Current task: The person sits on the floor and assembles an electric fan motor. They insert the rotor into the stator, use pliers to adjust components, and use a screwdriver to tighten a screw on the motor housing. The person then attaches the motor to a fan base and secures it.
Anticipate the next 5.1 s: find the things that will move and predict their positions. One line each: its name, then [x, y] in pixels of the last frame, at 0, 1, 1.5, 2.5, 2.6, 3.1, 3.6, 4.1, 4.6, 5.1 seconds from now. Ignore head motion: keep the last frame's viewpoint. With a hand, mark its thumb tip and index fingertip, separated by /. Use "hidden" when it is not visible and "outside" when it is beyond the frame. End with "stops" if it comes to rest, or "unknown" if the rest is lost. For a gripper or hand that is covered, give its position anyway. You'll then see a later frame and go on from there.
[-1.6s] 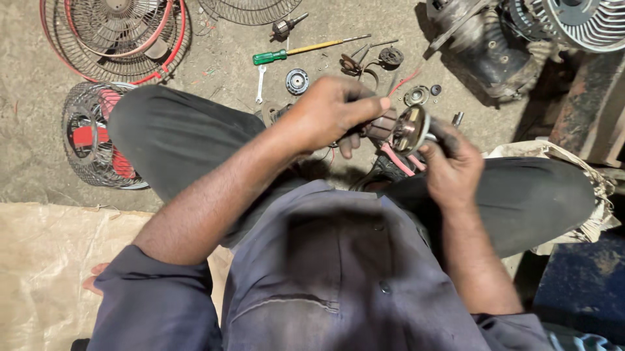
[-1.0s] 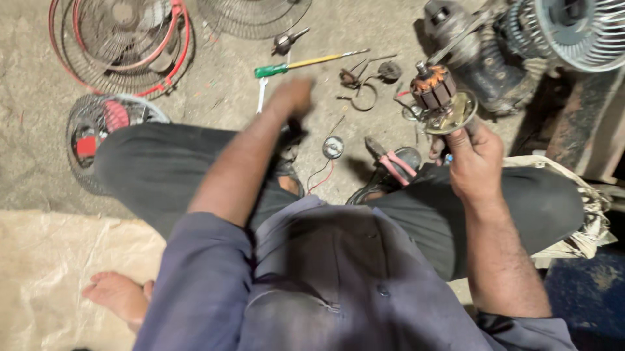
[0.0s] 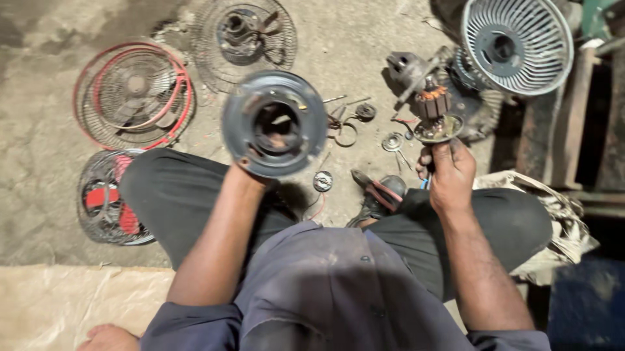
copper-wound rotor with end plate and wires: [436, 113] [415, 138] [393, 163] [346, 161] [348, 162] [346, 167] [343, 171] [344, 173] [341, 175] [337, 175]
flanged stator housing: [274, 124] [283, 138] [296, 135] [319, 157] [327, 160] [325, 162] [323, 166] [329, 172] stops
left hand: [259, 109]/[280, 106] [266, 109]/[292, 103] [273, 112]/[297, 109] [301, 132]/[321, 138] [308, 134]/[319, 143] [306, 136]/[318, 140] [307, 139]/[321, 143] [316, 143]/[334, 148] [318, 146]/[333, 150] [315, 149]/[325, 146]
right hand: [440, 139]/[428, 144] [422, 156]/[414, 154] [425, 175]/[427, 163] [373, 180]/[377, 162] [374, 178]/[373, 163] [382, 185]/[371, 164] [383, 187]/[372, 168] [379, 191]/[370, 170] [375, 190]/[367, 174] [369, 193]/[358, 169]

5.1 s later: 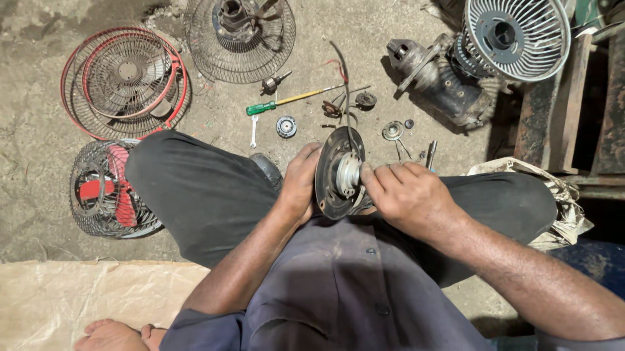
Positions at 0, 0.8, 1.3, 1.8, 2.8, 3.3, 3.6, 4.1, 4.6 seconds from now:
copper-wound rotor with end plate and wires: [347, 174] [359, 202] [355, 210] [350, 201] [335, 181] [341, 188] [341, 191] [340, 194] [345, 189]
flanged stator housing: [338, 173] [349, 196] [351, 204] [348, 197] [334, 180] [338, 186] [338, 189] [337, 192] [338, 186]
left hand: [322, 147]/[332, 144] [325, 198]/[338, 162] [324, 190]/[358, 180] [307, 180]/[344, 178] [322, 162]/[346, 162] [326, 170]/[345, 164] [327, 169]/[346, 161] [329, 170]/[349, 167] [326, 166]/[339, 159]
right hand: [380, 191]/[369, 167] [360, 231]/[382, 168] [352, 242]/[381, 180] [345, 229]/[374, 173] [327, 208]/[355, 164] [326, 211]/[351, 170] [331, 217]/[346, 169] [335, 220]/[339, 175] [341, 214]/[346, 164]

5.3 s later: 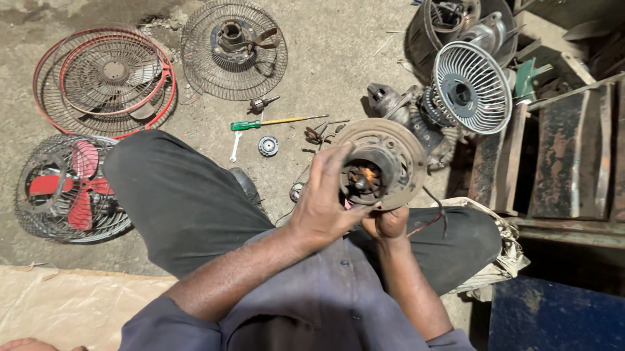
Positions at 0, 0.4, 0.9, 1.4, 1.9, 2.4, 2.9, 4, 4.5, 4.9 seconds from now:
copper-wound rotor with end plate and wires: [362, 179] [398, 180] [388, 200] [381, 195] [353, 174] [369, 188] [478, 187] [454, 204] [444, 197] [445, 180]
flanged stator housing: [377, 168] [389, 165] [385, 181] [381, 180] [354, 183] [364, 189] [459, 176] [445, 193] [441, 191] [443, 180]
round black motor end cap: [268, 146] [268, 146] [268, 146] [268, 146] [268, 146] [268, 146] [268, 146] [275, 145] [289, 143] [266, 141]
left hand: [373, 206]/[347, 144] [396, 206]/[391, 151] [393, 220]/[394, 166] [391, 216]/[386, 160] [368, 199]/[345, 153] [375, 206]/[362, 161] [253, 120]/[245, 115] [265, 152]/[264, 148] [277, 151]/[276, 147] [258, 146]/[253, 146]
right hand: [385, 189]/[375, 161] [408, 189]/[384, 158] [398, 182]/[376, 162] [399, 182]/[374, 164] [407, 183]/[365, 163] [391, 195]/[371, 180] [481, 187]/[471, 169] [466, 206]/[457, 192] [459, 197]/[451, 183] [468, 184]/[458, 169]

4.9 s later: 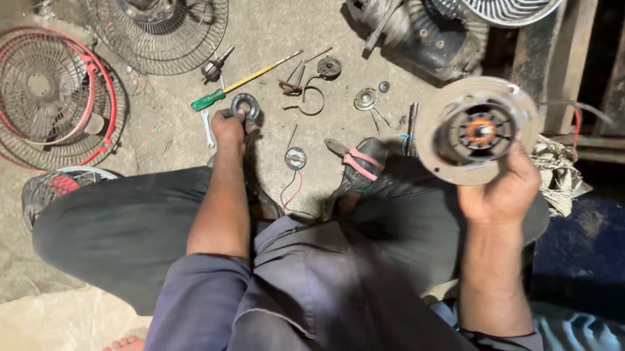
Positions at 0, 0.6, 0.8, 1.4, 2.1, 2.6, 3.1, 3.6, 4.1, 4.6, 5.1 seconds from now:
copper-wound rotor with end plate and wires: [480, 131] [498, 142] [496, 145] [489, 153] [305, 142] [271, 132] [269, 127] [263, 143] [263, 166] stops
flanged stator housing: [477, 131] [489, 141] [487, 144] [473, 157] [307, 154] [280, 134] [278, 129] [273, 139] [273, 166] stops
round black motor end cap: [245, 107] [257, 129] [259, 130] [262, 131] [263, 124] stops
small dark round cap: [384, 87] [384, 87] [384, 87] [384, 87] [384, 87] [384, 87] [384, 87] [384, 87] [382, 87] [375, 79] [338, 141]
left hand: [242, 111]/[236, 112] [255, 133]/[251, 127] [254, 135]/[250, 130] [242, 125]/[242, 115] [267, 124]/[267, 130] [259, 111]/[268, 129] [258, 122]/[255, 140] [256, 130]/[255, 141] [238, 134]/[236, 140] [254, 100]/[250, 91] [343, 144]/[340, 115]
right hand: [517, 133]/[502, 109] [527, 149]/[518, 122] [523, 152]/[511, 121] [518, 151]/[496, 124] [332, 136]/[334, 136] [287, 144]/[289, 132] [282, 144]/[283, 134] [309, 141]/[320, 145] [387, 95]/[386, 84] [387, 78]/[382, 70] [352, 129]/[353, 103]

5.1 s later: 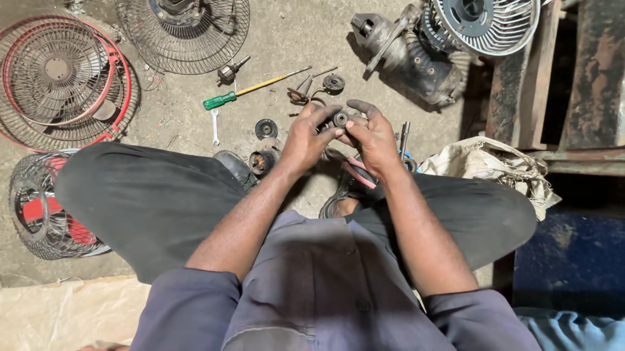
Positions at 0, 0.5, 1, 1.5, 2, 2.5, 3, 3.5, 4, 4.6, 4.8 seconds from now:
round black motor end cap: [266, 129] [266, 129] [266, 129] [266, 129] [266, 129] [269, 129] [315, 123] [315, 117] [322, 113] [340, 101] [344, 101]
round silver bearing plate: [357, 109] [357, 109] [357, 109] [357, 109] [359, 116] [336, 151] hidden hidden hidden [335, 144] [335, 144]
small dark round cap: [341, 119] [335, 130] [331, 124] [310, 120] [318, 125] stops
green-handled screwdriver with yellow shaft: [253, 88] [253, 88] [253, 88] [253, 88] [253, 88] [253, 88] [253, 88] [253, 88] [260, 98] [259, 86] [268, 139]
left hand: [340, 134]/[339, 107] [335, 139]/[331, 120] [330, 134]/[327, 118] [310, 124]/[312, 113] [304, 124]/[306, 117] [264, 125]/[258, 122] [307, 121]/[307, 118] [307, 115]/[303, 113] [254, 104]/[254, 100] [262, 87]/[263, 86] [266, 147]/[267, 141]
right hand: [348, 122]/[349, 102] [342, 143]/[343, 126] [348, 141]/[333, 128] [373, 126]/[377, 116] [358, 115]/[364, 108] [338, 148]/[340, 142] [332, 102]/[312, 104] [331, 114]/[319, 103] [335, 118]/[325, 108] [345, 113]/[342, 96] [358, 102]/[348, 92]

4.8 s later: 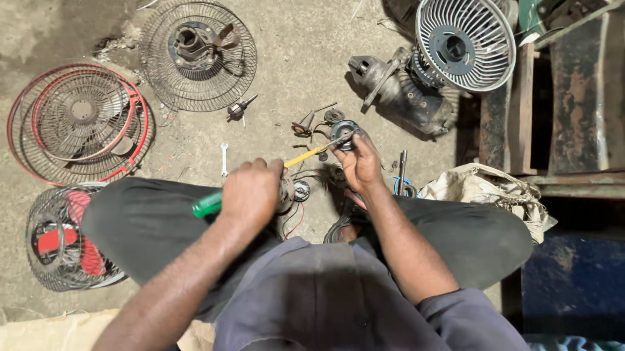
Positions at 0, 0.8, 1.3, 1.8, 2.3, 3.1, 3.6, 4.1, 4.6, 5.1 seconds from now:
round black motor end cap: [345, 135] [337, 143] [346, 140] [366, 132] [355, 135] [361, 128] stops
green-handled screwdriver with yellow shaft: [275, 170] [272, 199] [285, 203] [299, 202] [295, 203] [315, 196] [320, 198] [318, 198] [317, 196] [318, 192]
left hand: [272, 178]/[272, 172] [285, 194]/[276, 194] [294, 201]/[289, 201] [306, 201]/[304, 197] [307, 194]/[302, 194] [324, 189]/[321, 186] [333, 187]/[334, 185] [333, 188]/[333, 189] [332, 186]/[332, 187] [323, 191]/[324, 183]
right hand: [356, 136]/[347, 127] [360, 131]/[347, 125] [370, 128]/[355, 124] [389, 124]/[377, 115] [380, 125]/[370, 117] [384, 112]/[373, 110] [392, 116]/[382, 110] [390, 116]/[381, 112] stops

